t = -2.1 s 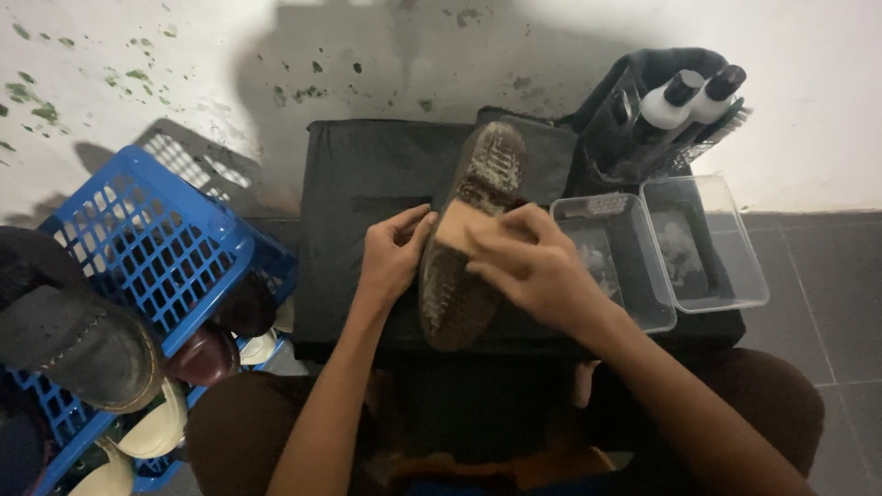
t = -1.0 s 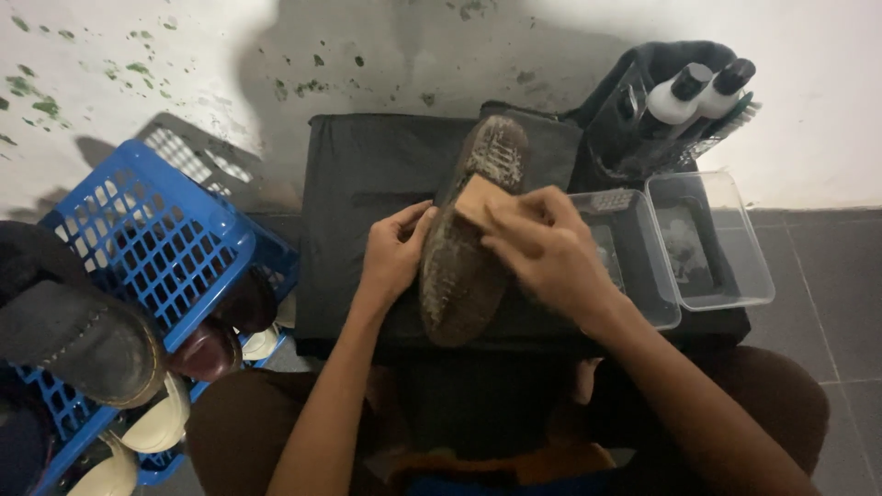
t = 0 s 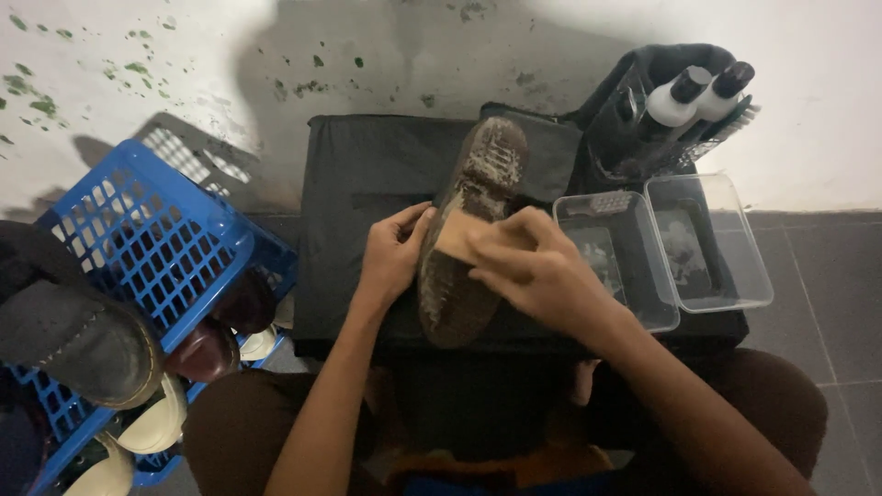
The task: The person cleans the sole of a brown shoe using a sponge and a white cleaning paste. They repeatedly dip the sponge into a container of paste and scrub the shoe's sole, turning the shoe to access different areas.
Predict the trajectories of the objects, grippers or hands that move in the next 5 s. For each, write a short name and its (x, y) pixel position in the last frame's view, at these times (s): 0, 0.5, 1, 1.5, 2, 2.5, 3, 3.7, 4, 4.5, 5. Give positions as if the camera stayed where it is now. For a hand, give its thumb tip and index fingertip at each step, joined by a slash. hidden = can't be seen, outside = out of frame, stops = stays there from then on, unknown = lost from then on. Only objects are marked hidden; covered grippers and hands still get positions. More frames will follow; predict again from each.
tan block scrub brush: (473, 240) (497, 208) (476, 233) (471, 230) (486, 203) (475, 216) (472, 240) (489, 218) (489, 217) (482, 235) (499, 206)
right hand: (479, 274)/(472, 249) (501, 245)/(499, 216) (485, 269)/(475, 242) (476, 265)/(468, 235) (489, 239)/(484, 208) (479, 248)/(476, 222) (481, 277)/(474, 246) (493, 253)/(496, 223) (496, 250)/(496, 226) (483, 272)/(483, 240) (499, 238)/(500, 213)

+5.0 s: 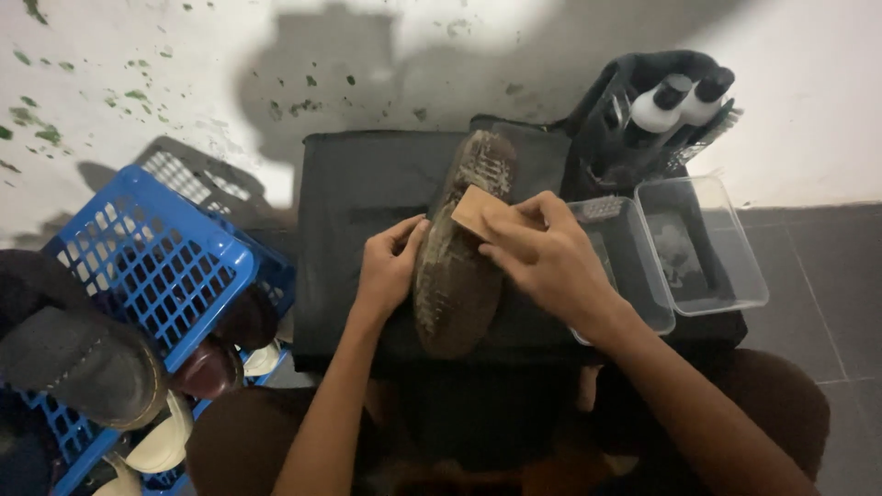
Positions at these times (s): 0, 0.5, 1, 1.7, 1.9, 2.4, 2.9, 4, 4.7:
tan block scrub brush: (487, 219) (472, 244) (457, 272) (460, 259) (454, 275) (458, 258) (459, 268) (457, 293) (469, 268)
right hand: (487, 251)/(488, 227) (473, 276)/(473, 250) (466, 303)/(454, 281) (470, 293)/(466, 273) (466, 303)/(460, 289) (469, 286)/(460, 268) (471, 295)/(462, 277) (472, 320)/(459, 297) (482, 297)/(473, 277)

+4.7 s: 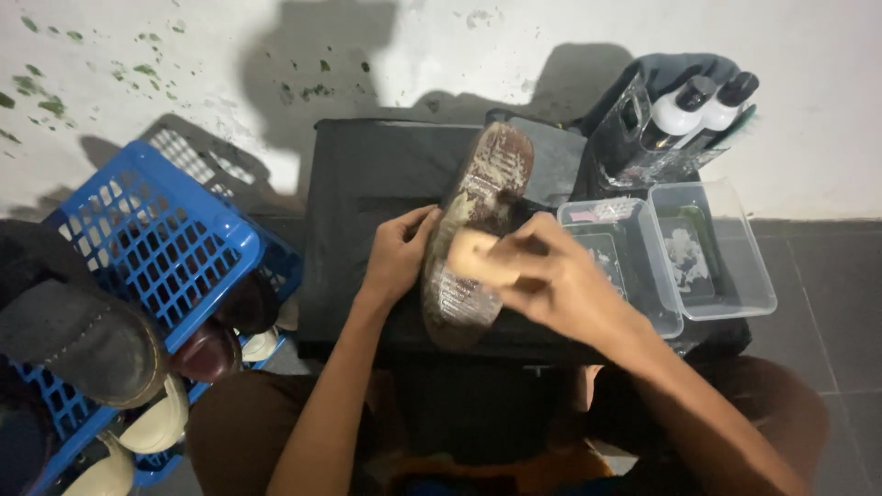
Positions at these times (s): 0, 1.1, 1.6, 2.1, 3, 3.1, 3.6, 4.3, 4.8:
tan block scrub brush: (485, 259) (468, 265) (460, 285) (482, 263) (496, 257) (484, 280) (483, 265) (471, 278) (459, 315)
right hand: (496, 289)/(488, 268) (477, 293)/(466, 278) (467, 316)/(456, 299) (491, 296)/(481, 276) (504, 285)/(496, 262) (493, 305)/(485, 286) (494, 297)/(481, 275) (483, 310)/(475, 289) (469, 342)/(459, 326)

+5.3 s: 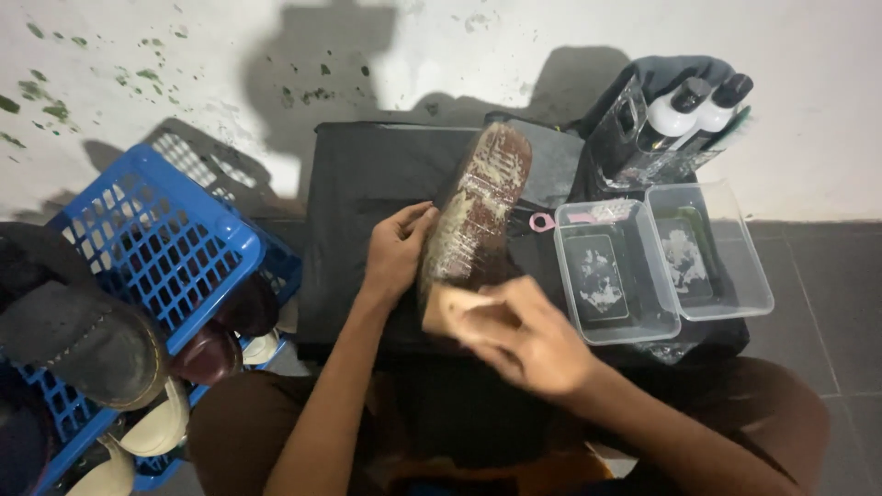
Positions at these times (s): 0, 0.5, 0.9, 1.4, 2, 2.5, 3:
tan block scrub brush: (460, 313) (468, 307) (490, 270) (503, 256) (503, 236) (511, 213) (497, 217)
left hand: (433, 212)/(436, 204) (436, 209)/(439, 202) (437, 205)/(438, 203) (449, 204)/(444, 206) (445, 201)/(444, 200) (450, 202)/(449, 194) (449, 201)/(445, 189)
right hand: (477, 343)/(467, 324) (480, 331)/(470, 317) (496, 297)/(489, 277) (504, 284)/(502, 263) (503, 267)/(505, 241) (510, 242)/(506, 211) (498, 249)/(488, 219)

